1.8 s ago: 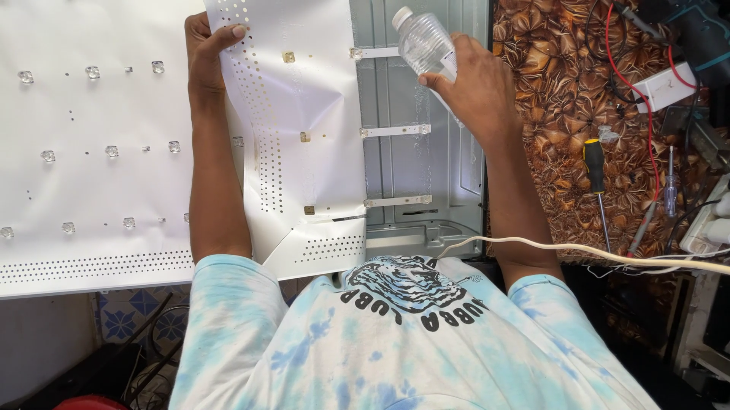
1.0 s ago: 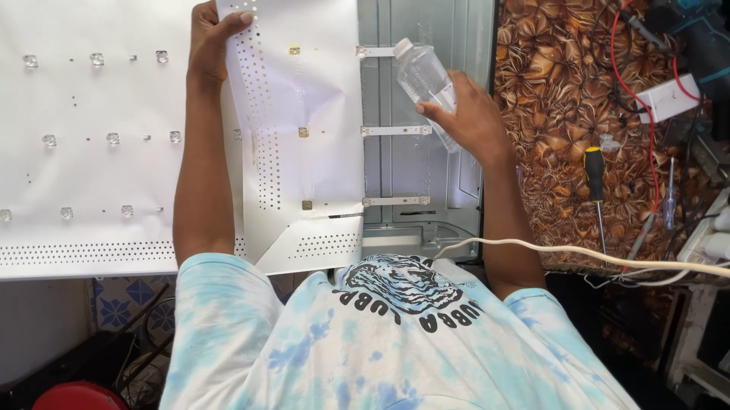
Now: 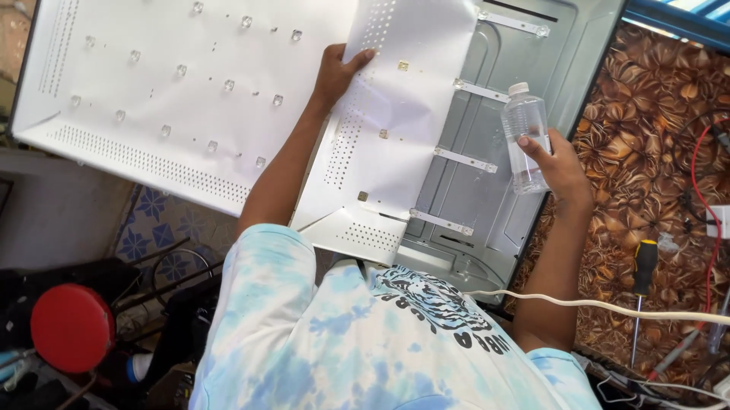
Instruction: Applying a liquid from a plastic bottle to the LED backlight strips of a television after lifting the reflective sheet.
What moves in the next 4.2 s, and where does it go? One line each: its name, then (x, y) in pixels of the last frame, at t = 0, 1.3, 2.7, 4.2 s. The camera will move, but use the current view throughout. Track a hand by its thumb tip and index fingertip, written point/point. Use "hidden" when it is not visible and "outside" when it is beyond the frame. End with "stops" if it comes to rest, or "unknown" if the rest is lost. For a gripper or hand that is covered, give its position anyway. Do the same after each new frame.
clear plastic bottle with white cap: (526, 137) (515, 115) (524, 107) (517, 117)
left hand: (375, 52)/(348, 69) (368, 53)/(336, 68) (367, 57)/(333, 71) (360, 62)/(335, 75)
right hand: (520, 136)/(525, 130) (502, 134)/(534, 114) (508, 125)/(544, 111) (502, 135)/(538, 124)

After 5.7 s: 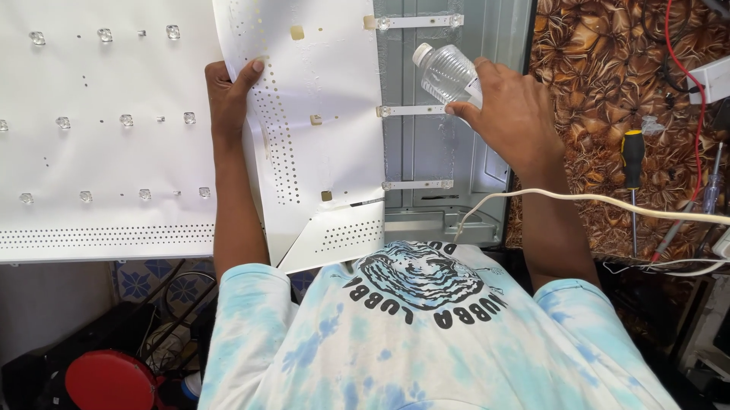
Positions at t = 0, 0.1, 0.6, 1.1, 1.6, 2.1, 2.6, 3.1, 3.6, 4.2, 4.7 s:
clear plastic bottle with white cap: (451, 77) (452, 77) (452, 79) (448, 100) (449, 101) (450, 104) (450, 99) (456, 91) (456, 79) (451, 147) (445, 180)
white perforated reflective sheet: (291, 120) (291, 120) (290, 121) (287, 124) (287, 124) (289, 124) (286, 123) (285, 122) (288, 120) (298, 138) (293, 149)
left hand: (263, 61)/(229, 92) (263, 62)/(229, 92) (262, 61)/(232, 93) (258, 61)/(229, 92) (255, 59)/(236, 88) (248, 59)/(219, 86) (241, 58)/(213, 85) (237, 58)/(210, 86) (240, 60)/(214, 82) (295, 119)/(275, 128) (274, 145)/(257, 166)
right hand: (447, 106)/(478, 66) (448, 105)/(479, 65) (449, 109)/(478, 69) (448, 123)/(471, 94) (450, 125)/(472, 94) (452, 129)/(471, 94) (449, 124)/(470, 85) (453, 117)/(476, 74) (450, 110)/(484, 64) (447, 176)/(465, 131) (452, 208)/(457, 160)

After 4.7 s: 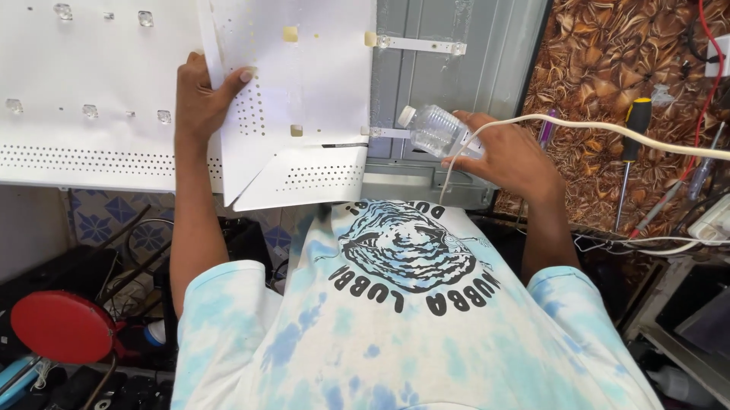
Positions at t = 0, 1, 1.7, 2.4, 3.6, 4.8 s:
clear plastic bottle with white cap: (440, 133) (444, 145) (446, 151) (443, 150) (441, 137) (443, 155)
white perforated reflective sheet: (274, 80) (263, 82) (263, 84) (261, 87) stops
left hand: (251, 71)/(230, 95) (235, 58)/(188, 81) (234, 64)/(185, 82) (228, 59)/(187, 83) (232, 65)/(191, 88) (193, 126)/(208, 139)
right hand: (445, 164)/(455, 112) (448, 172)/(458, 120) (454, 176)/(464, 127) (450, 178)/(462, 130) (446, 166)/(463, 113) (443, 188)/(456, 137)

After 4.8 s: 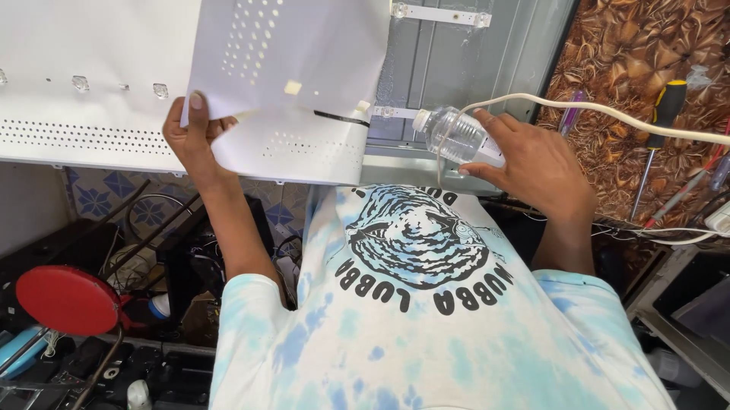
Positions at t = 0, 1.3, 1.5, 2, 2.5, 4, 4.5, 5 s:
clear plastic bottle with white cap: (460, 138) (405, 119) (406, 132) (430, 159) (438, 158) (432, 151) stops
white perforated reflective sheet: (268, 63) (305, 33) (315, 29) (288, 63) (283, 70) (272, 59) (263, 46) (258, 32)
left hand: (192, 100)/(209, 114) (368, 177)/(360, 160) (360, 170)/(346, 159) (307, 145)/(304, 136) (304, 151)/(298, 138) (282, 127)/(286, 123) (275, 115)/(282, 116) (265, 104)/(274, 117)
right hand: (459, 173)/(475, 119) (410, 150)/(402, 87) (405, 170)/(408, 110) (431, 195)/(447, 145) (442, 188)/(459, 143) (436, 183)/(452, 134) stops

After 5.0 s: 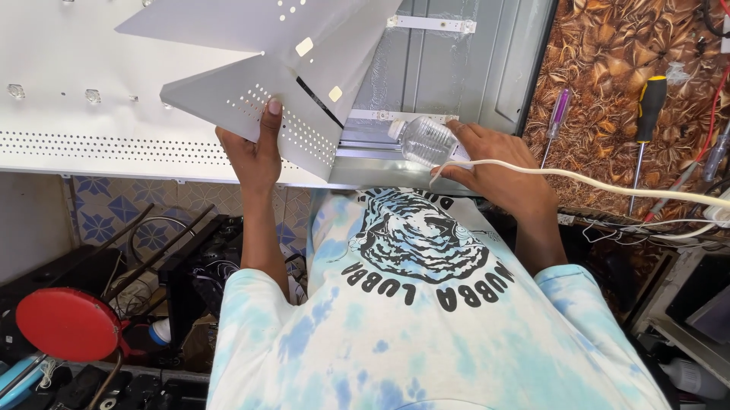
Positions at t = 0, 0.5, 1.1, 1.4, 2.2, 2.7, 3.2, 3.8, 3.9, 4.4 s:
clear plastic bottle with white cap: (430, 143) (430, 143) (440, 137) (445, 134) (450, 122) (417, 57) (416, 63) (488, 46) stops
white perforated reflective sheet: (262, 36) (223, 43) (186, 51) (184, 52) (179, 52) (200, 27) (273, 28) (280, 30) (274, 28) (257, 31)
left hand: (269, 103)/(277, 116) (246, 105)/(252, 122) (216, 126)/(220, 135) (215, 133)/(214, 137) (196, 135)/(185, 133) (186, 88)/(48, 55) outside outside outside outside
right hand: (437, 173)/(448, 125) (435, 173)/(448, 126) (442, 169)/(456, 119) (447, 167)/(463, 118) (451, 154)/(471, 108) (419, 82)/(419, 42) (420, 88)/(419, 44) (508, 57)/(486, 25) stops

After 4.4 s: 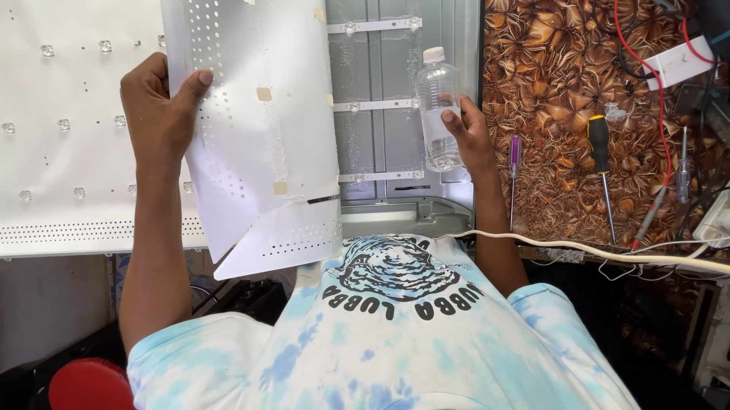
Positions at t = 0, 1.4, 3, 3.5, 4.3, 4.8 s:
clear plastic bottle with white cap: (440, 110) (436, 51) (548, 4) stops
white perforated reflective sheet: (246, 120) (224, 125) (226, 110) (223, 110) (249, 114) (246, 114)
left hand: (214, 68)/(167, 98) (185, 76)/(147, 103) (179, 89)/(168, 104) (173, 85)/(164, 102) (232, 75)/(194, 13) outside
right hand: (447, 113)/(437, 96) (426, 55)/(448, 15) unknown

